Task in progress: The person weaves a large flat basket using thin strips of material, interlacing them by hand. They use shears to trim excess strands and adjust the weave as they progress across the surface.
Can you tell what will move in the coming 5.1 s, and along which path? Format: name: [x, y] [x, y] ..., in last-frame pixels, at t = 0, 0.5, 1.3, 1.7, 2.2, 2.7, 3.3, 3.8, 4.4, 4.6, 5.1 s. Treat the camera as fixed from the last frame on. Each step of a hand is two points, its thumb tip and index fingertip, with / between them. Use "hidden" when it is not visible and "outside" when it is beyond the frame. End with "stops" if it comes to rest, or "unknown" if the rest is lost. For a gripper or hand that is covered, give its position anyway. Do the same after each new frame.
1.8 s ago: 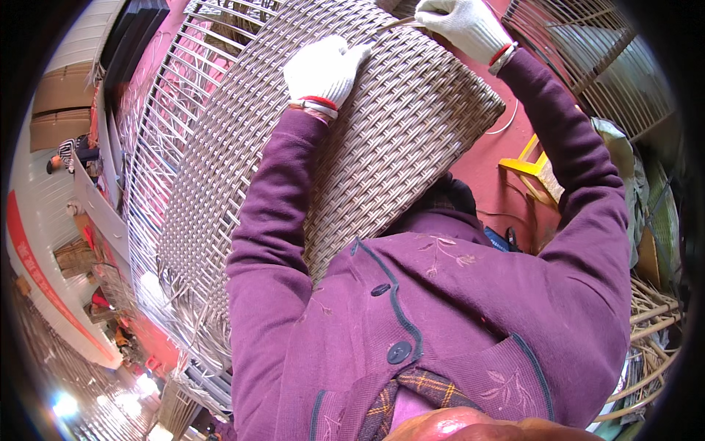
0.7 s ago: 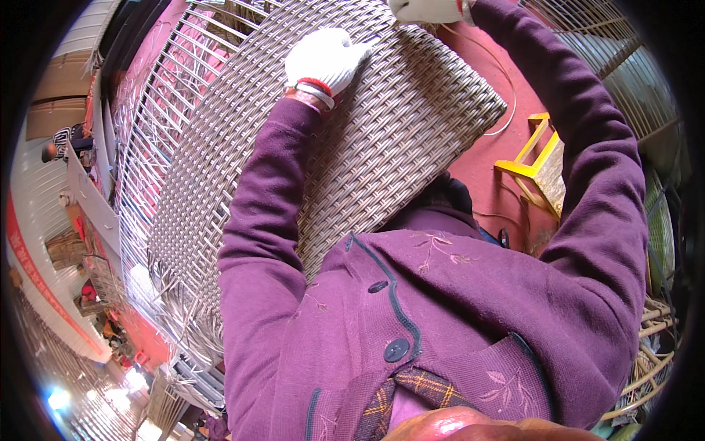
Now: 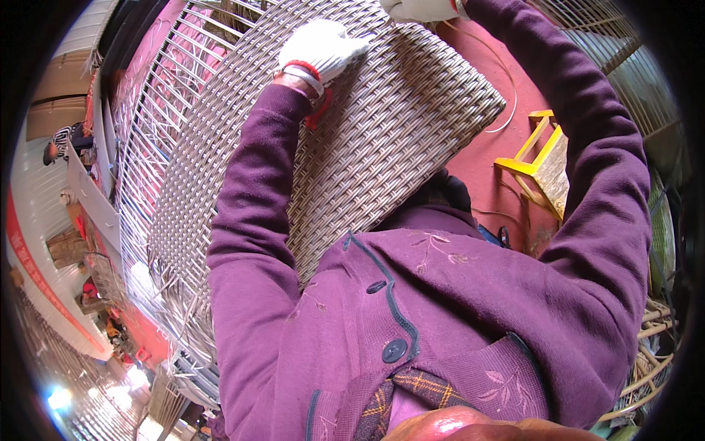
metal weaving blade with red cord loop: [369, 40] [368, 39] [306, 75] [294, 74] [334, 67] [351, 47] [352, 47] [353, 48] [349, 52] [281, 101] [306, 92]
long thin wicker strip: [388, 23] [408, 29] [342, 45] [322, 22] [347, 18] [355, 24] [367, 36] [368, 39] [351, 43] [305, 76] [317, 58]
left hand: [370, 44]/[344, 46] [373, 40]/[344, 46] [304, 69]/[290, 81] [288, 80]/[277, 95] [333, 56]/[313, 60] [353, 44]/[335, 52] [352, 45]/[338, 55] [351, 46]/[338, 55] [351, 47]/[334, 51] [288, 95]/[274, 106] [304, 86]/[289, 91]
right hand: [397, 14]/[398, 13] [398, 27]/[406, 28] [377, 10]/[369, 6] [360, 28]/[355, 28] [377, 28]/[373, 28] [384, 24]/[378, 26] [387, 29]/[395, 33] [379, 41]/[388, 35] [361, 42]/[365, 36] [348, 39]/[343, 33] [348, 57]/[346, 50]

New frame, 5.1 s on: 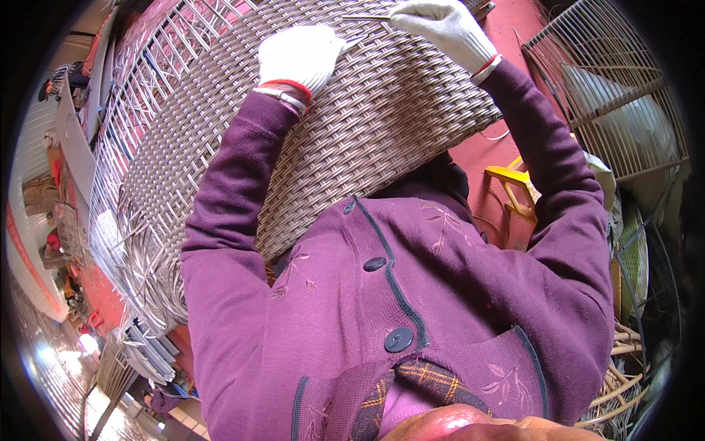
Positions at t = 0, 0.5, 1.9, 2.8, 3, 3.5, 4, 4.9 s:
metal weaving blade with red cord loop: [347, 45] [368, 37] [307, 74] [333, 174] stops
long thin wicker strip: [369, 18] [386, 26] [335, 47] [131, 82] [151, 100] [27, 212] [223, 165] [218, 157]
left hand: [345, 41]/[325, 44] [370, 32]/[354, 38] [303, 64]/[292, 78] [342, 146]/[327, 145] [325, 81]/[313, 81] [91, 172]/[95, 161] [101, 249]/[101, 246] [340, 61]/[323, 68]
right hand: [400, 24]/[397, 20] [410, 23]/[415, 26] [363, 56]/[352, 36] [163, 109]/[171, 121] [173, 109]/[178, 124] [69, 236]/[73, 227] [311, 64]/[303, 59] [115, 412]/[117, 367]

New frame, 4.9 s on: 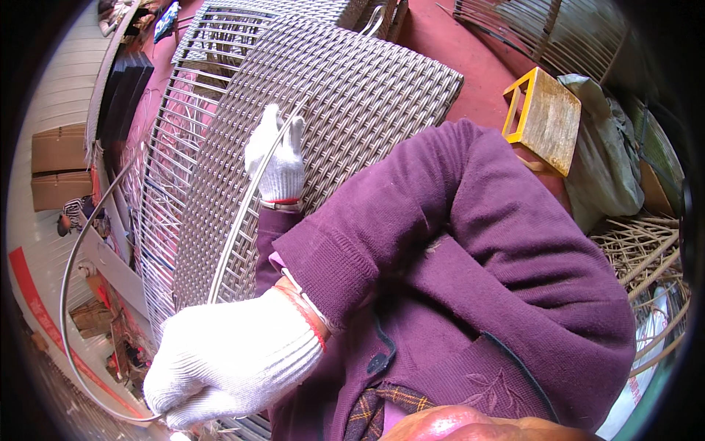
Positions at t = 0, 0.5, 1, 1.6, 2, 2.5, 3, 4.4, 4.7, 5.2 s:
long thin wicker strip: [229, 248] [220, 215] [267, 126] [232, 108] [232, 160] [213, 170] [219, 167] [235, 138] [221, 155] [236, 224]
left hand: [300, 127]/[291, 139] [193, 193]/[206, 205] [286, 173]/[257, 156] [321, 159]/[281, 137] [260, 159]/[266, 148] [245, 186]/[264, 181] [252, 185]/[272, 183] [259, 156]/[283, 156] [236, 170]/[254, 178] [182, 325]/[190, 312]
right hand: [179, 426]/[184, 401] [244, 175]/[223, 169] [278, 121]/[279, 115] [261, 127]/[273, 133] [274, 175]/[274, 167] [391, 62]/[386, 64] [366, 58]/[366, 64] [346, 34]/[344, 39] [328, 61]/[313, 58] [295, 135]/[297, 130]

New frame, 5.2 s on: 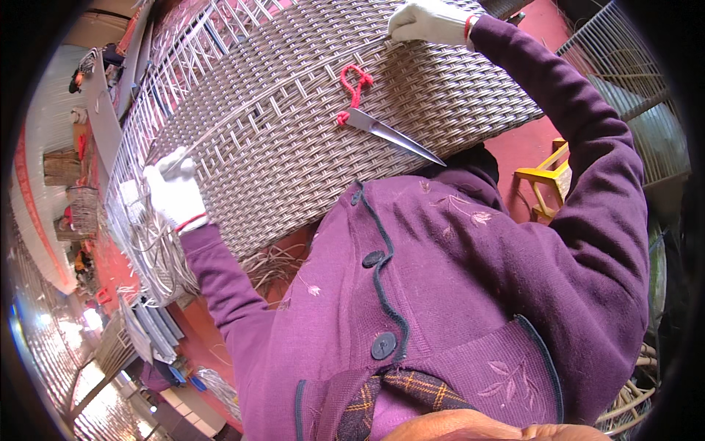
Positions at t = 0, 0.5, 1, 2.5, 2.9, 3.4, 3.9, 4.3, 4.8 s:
metal weaving blade with red cord loop: [386, 132] [386, 132] [386, 132] [386, 132] [408, 139] [376, 46] [408, 39] [407, 41] [329, 54]
long thin wicker strip: [281, 85] [341, 94] [346, 61] [373, 30] [437, 14] [431, 26] [434, 30] [409, 35] [353, 34]
left hand: [149, 175]/[166, 163] [190, 144]/[211, 132] [247, 74]/[275, 66] [340, 68]/[344, 52] [392, 138]/[397, 127] [359, 56]/[349, 59] [402, 39]/[390, 42] [401, 42]/[389, 41] [315, 62]/[319, 63]
right hand: [398, 39]/[398, 39] [476, 67]/[496, 74] [462, 60]/[463, 65] [392, 40]/[387, 33] [452, 24]/[450, 28] [452, 35]/[451, 31] [447, 25]/[450, 23] [413, 31]/[419, 35] [385, 29]/[381, 26]

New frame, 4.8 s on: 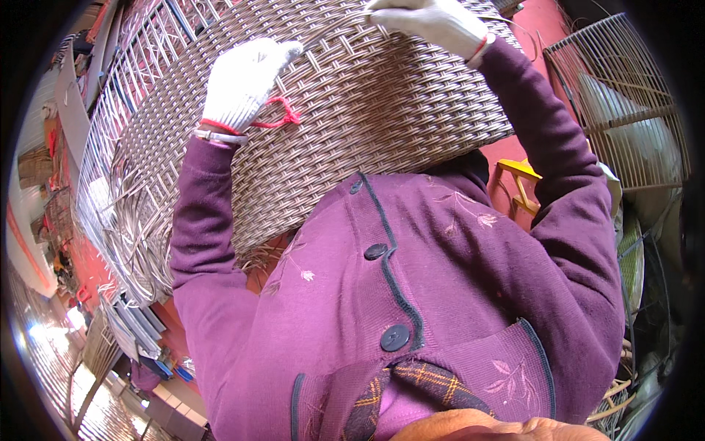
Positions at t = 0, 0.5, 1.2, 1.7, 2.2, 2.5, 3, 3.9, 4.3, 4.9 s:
metal weaving blade with red cord loop: [306, 47] [352, 46] [305, 61] [289, 77] [323, 59] [320, 62] [239, 86] [283, 85] [244, 109] [288, 160]
long thin wicker strip: [336, 24] [380, 26] [329, 47] [333, 51] [349, 44] [349, 47] [261, 64] [320, 65] [294, 69] [305, 74]
left hand: [290, 56]/[294, 56] [347, 48]/[333, 47] [295, 60]/[295, 53] [264, 91]/[272, 79] [320, 62]/[320, 57] [324, 63]/[314, 63] [236, 103]/[244, 85] [292, 79]/[285, 82] [247, 109]/[247, 100] [295, 127]/[288, 122]
right hand: [376, 21]/[370, 16] [407, 32]/[409, 29] [349, 26]/[342, 18] [361, 41]/[359, 37] [373, 34]/[382, 34] [369, 35]/[382, 36] [291, 56]/[283, 48] [325, 61]/[335, 59] [304, 68]/[319, 63] [311, 73]/[315, 67]

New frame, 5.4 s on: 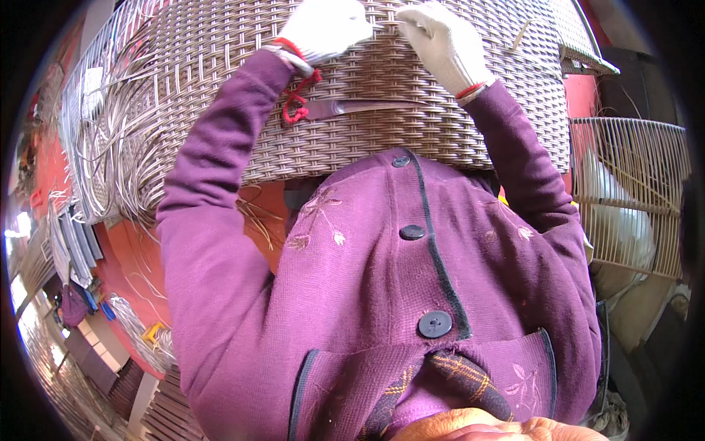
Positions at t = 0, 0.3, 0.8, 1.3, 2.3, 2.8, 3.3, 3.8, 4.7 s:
long thin wicker strip: [386, 23] [318, 27] [324, 28] [320, 17] [369, 34] [342, 21] [262, 16] [333, 38] [322, 36]
left hand: [367, 33]/[353, 32] [263, 12]/[256, 10] [311, 42]/[317, 32] [308, 46]/[310, 40] [336, 59]/[350, 50] [321, 24]/[323, 25] [234, 59]/[250, 31] [323, 49]/[320, 58] [305, 53]/[299, 55]
right hand: [402, 22]/[401, 18] [349, 20]/[345, 19] [340, 24]/[332, 18] [335, 9]/[341, 14] [380, 32]/[389, 42] [362, 19]/[356, 9] [296, 17]/[300, 20] [348, 36]/[360, 40] [327, 32]/[342, 33]

